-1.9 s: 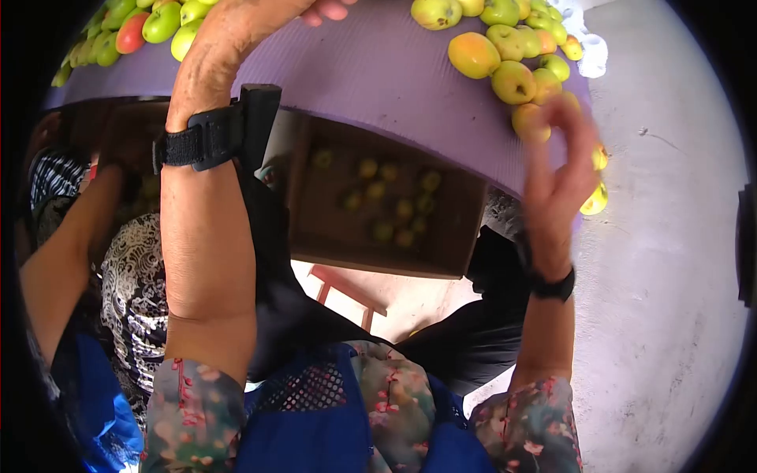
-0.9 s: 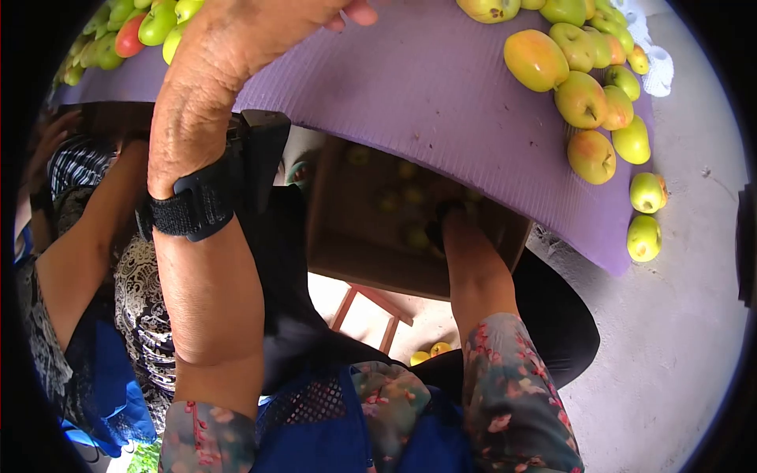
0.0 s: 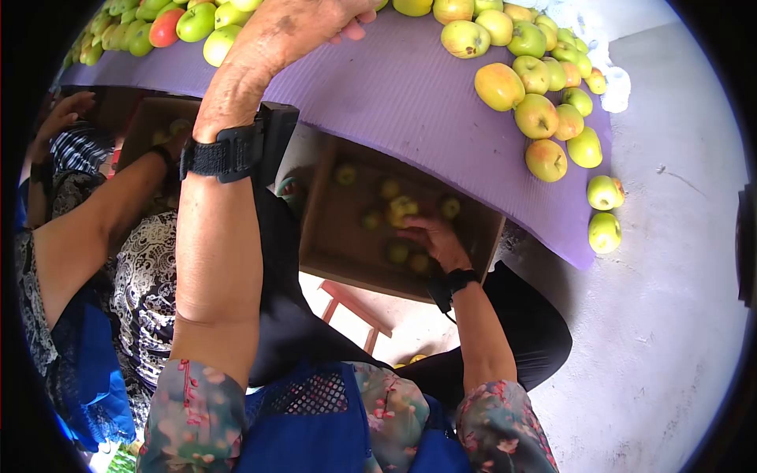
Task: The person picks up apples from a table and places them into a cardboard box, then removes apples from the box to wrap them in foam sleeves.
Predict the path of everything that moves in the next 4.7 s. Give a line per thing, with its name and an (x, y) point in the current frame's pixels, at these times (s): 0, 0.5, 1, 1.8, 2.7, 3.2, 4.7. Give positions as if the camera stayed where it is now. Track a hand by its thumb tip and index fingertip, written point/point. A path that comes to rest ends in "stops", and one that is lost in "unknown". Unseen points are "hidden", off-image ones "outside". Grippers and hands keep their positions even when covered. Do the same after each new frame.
yellow apple with red blush: (402, 212) (398, 237) (415, 250) (544, 236) (572, 160) stops
left hand: outside/(383, 6) outside/(370, 2) outside outside/(372, 1) (394, 11)/(388, 24) (402, 38)/(396, 39) (416, 60)/(409, 50)
right hand: (406, 222)/(403, 203) (413, 262)/(401, 210) (428, 272)/(418, 211) (525, 250)/(560, 215) (423, 273)/(425, 261) (423, 229)/(426, 209) (396, 227)/(401, 220)

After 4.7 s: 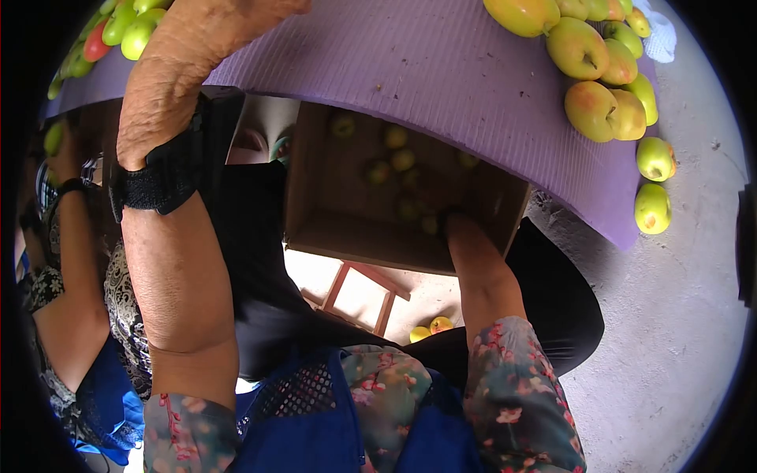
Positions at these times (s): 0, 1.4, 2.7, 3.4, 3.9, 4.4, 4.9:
left hand: outside outside outside outside/(305, 2) outside outside (278, 1)/outside
right hand: (408, 183)/(414, 173) outside (469, 162)/(473, 151) (444, 170)/(447, 161) (434, 204)/(437, 196) (434, 196)/(442, 190) (439, 193)/(443, 183)

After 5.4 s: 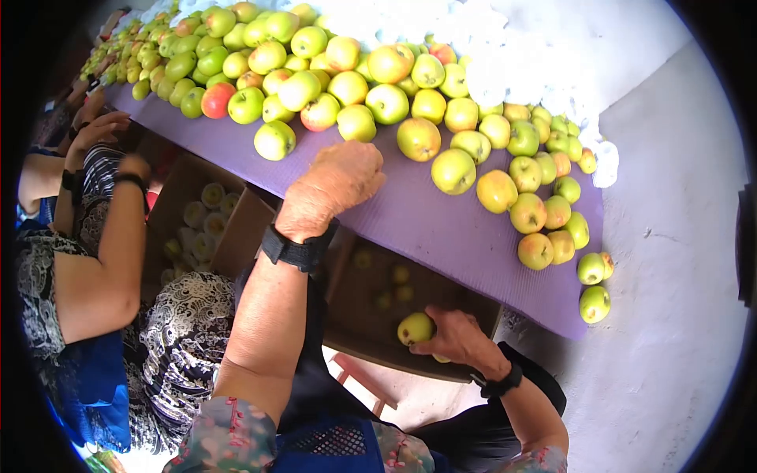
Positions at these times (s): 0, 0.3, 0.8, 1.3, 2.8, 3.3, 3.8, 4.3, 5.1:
small yellow-green apple: (415, 330) (408, 261) (382, 149) stops
large pale yellow apple: (442, 354) (442, 276) (432, 230) (423, 190) stops
yellow-green apple: hidden hidden hidden hidden hidden hidden hidden (439, 308) (461, 209)
red-blushed yellow-green apple: hidden hidden hidden hidden hidden hidden hidden (455, 339) (492, 235)
left hand: (378, 179)/(366, 177) (361, 161)/(350, 164) (351, 151)/(341, 153) (364, 157)/(350, 154) (361, 120)/(352, 117) (377, 117)/(372, 115) (387, 122)/(382, 119) (394, 124)/(386, 121) (399, 136)/(386, 145)
right hand: (415, 351)/(425, 321) (398, 294)/(419, 236) (377, 172)/(385, 123) (385, 354)/(381, 346) (394, 292)/(395, 283) (392, 296)/(393, 283) (404, 317)/(405, 298) (438, 342)/(441, 288) (410, 348)/(413, 332)

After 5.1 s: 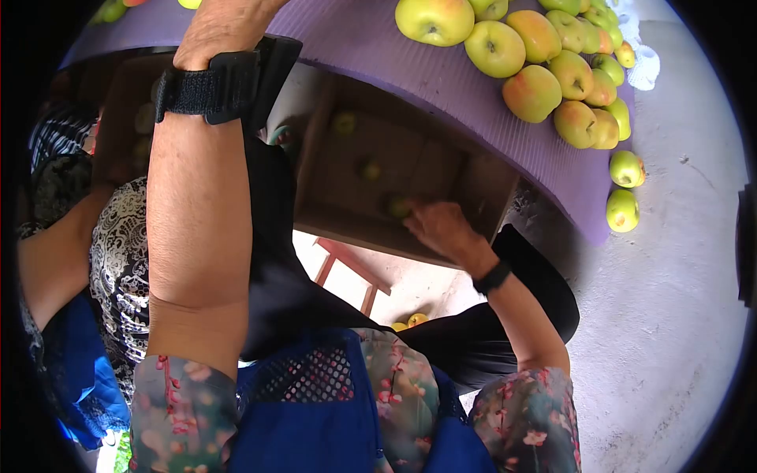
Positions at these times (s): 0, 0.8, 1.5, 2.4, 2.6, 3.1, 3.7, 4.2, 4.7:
large green apple: hidden hidden (386, 189) outside outside outside stops
green apple with red patch: hidden hidden (404, 219) (540, 85) (545, 50) outside stops
right hand: (408, 230)/(411, 210) (396, 219)/(399, 189) (391, 204)/(381, 189) (533, 31)/outside (553, 8)/outside (492, 47)/outside (372, 175)/(366, 158) (359, 167)/(359, 164) (340, 136)/(340, 113)

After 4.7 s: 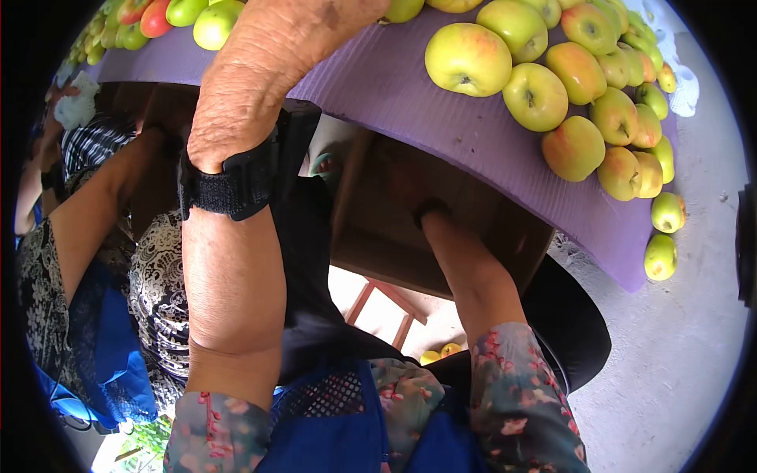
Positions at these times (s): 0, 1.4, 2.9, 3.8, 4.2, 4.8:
green apple with faint blush: hidden (374, 180) (397, 234) (660, 62) (626, 26) (626, 26)
pale green apple: hidden (380, 206) (407, 285) (652, 98) (627, 69) (627, 69)
right hand: (383, 168)/(382, 145) (371, 200)/(375, 165) (412, 311)/(408, 210) (676, 82)/(680, 63) (663, 47)/(664, 45) (451, 335)/(461, 285)

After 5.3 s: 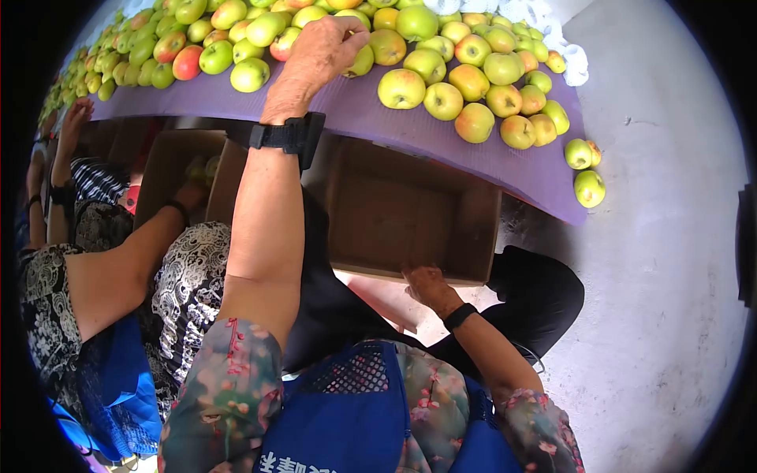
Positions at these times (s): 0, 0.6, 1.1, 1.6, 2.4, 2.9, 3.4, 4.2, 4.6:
open cardboard box: (410, 215) (408, 202) (406, 200) (417, 207) (409, 203) stops
left hand: (366, 34)/(360, 34) (369, 40)/(358, 45) (400, 44)/(390, 49) (486, 129)/(485, 119) (500, 343)/(500, 333) (489, 367)/(478, 352) (486, 370)/(472, 365) (495, 342)/(489, 331) (518, 312)/(523, 302)
right hand: (406, 287)/(403, 269) (401, 245)/(403, 238) (389, 267)/(393, 243) (417, 249)/(422, 232) (595, 229)/(568, 208) (550, 310)/(570, 298) (538, 318)/(546, 307) (547, 287)/(564, 263) (617, 306)/(646, 285)

